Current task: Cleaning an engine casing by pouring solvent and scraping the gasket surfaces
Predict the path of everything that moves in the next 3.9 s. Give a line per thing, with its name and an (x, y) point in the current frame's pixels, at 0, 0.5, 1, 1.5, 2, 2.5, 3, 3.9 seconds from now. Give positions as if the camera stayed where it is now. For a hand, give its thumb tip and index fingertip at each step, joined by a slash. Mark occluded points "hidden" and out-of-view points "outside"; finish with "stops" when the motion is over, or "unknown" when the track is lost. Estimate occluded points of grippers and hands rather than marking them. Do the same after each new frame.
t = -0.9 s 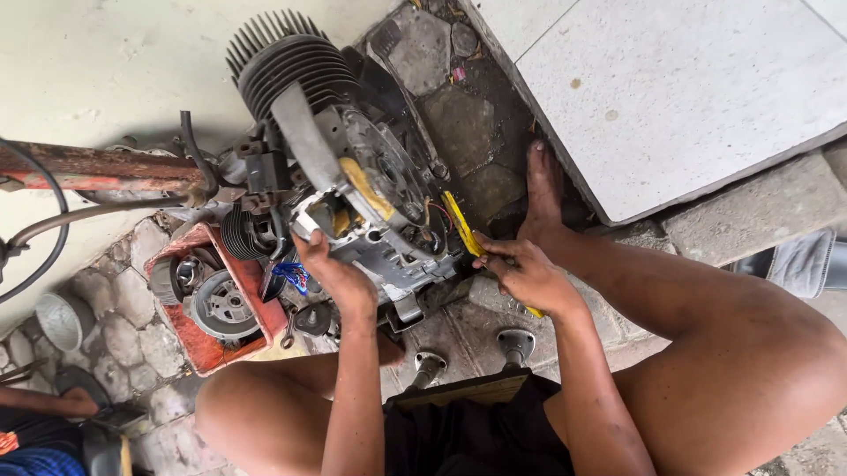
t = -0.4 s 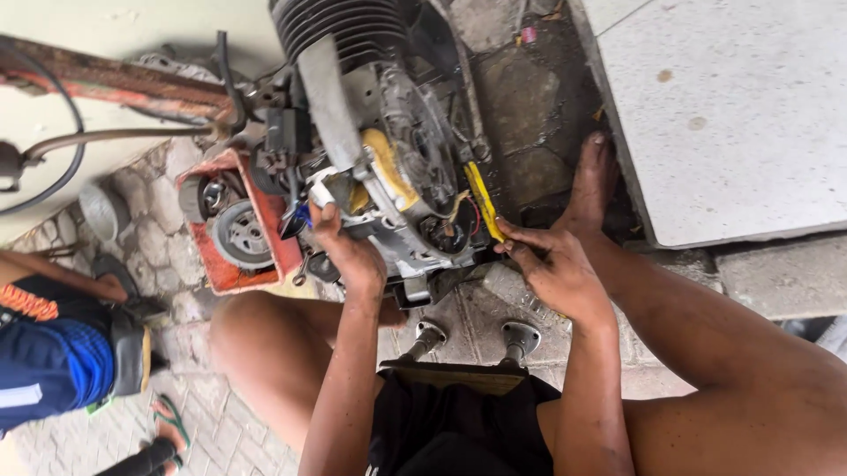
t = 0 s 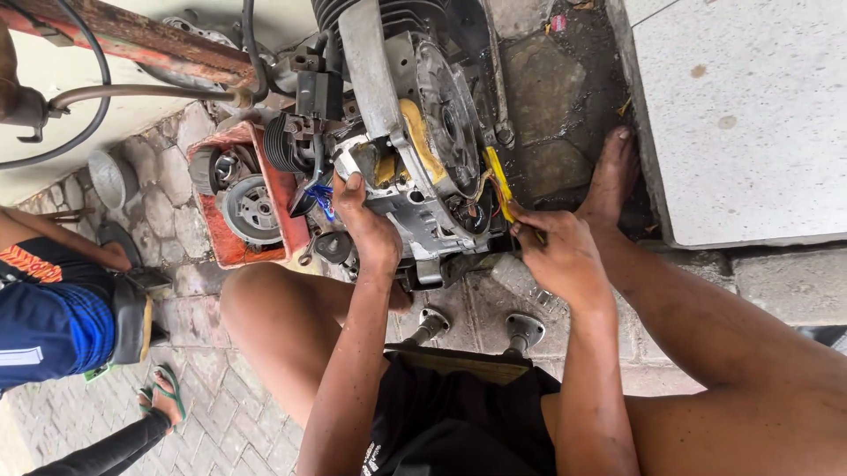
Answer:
yellow-handled brush: (507, 205) (504, 161) (496, 146) (493, 140) (499, 167) (505, 174) (503, 182) (520, 215)
silver metal engine casing: (410, 180) (421, 171) (428, 172) (417, 165) (416, 164) (441, 210) (445, 206) (452, 220)
left hand: (352, 194)/(339, 172) (369, 186)/(353, 167) (376, 170)/(359, 150) (360, 168)/(345, 148) (363, 163)/(344, 155) (439, 95)/(382, 48) (472, 131)/(427, 131) (465, 113)/(412, 128)
right hand: (517, 232)/(510, 220) (515, 209)/(524, 213) (514, 182)/(522, 182) (516, 189)/(521, 189) (518, 208)/(536, 213) (542, 215)/(529, 198) (505, 207)/(525, 217) (532, 231)/(510, 244)

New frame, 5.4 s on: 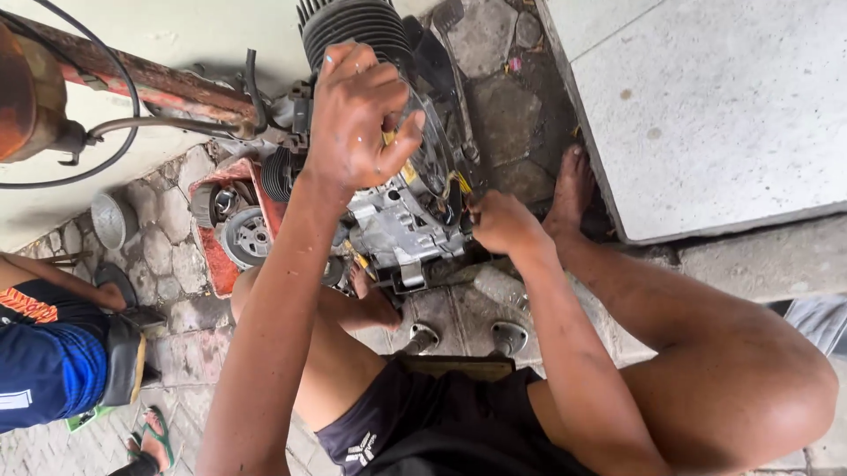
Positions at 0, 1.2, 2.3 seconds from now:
yellow-handled brush: (468, 198) (470, 205) (483, 228)
silver metal engine casing: (401, 196) (383, 203) (370, 185)
right hand: (488, 228)/(471, 225) (478, 227)/(477, 230) (505, 262)/(490, 249)

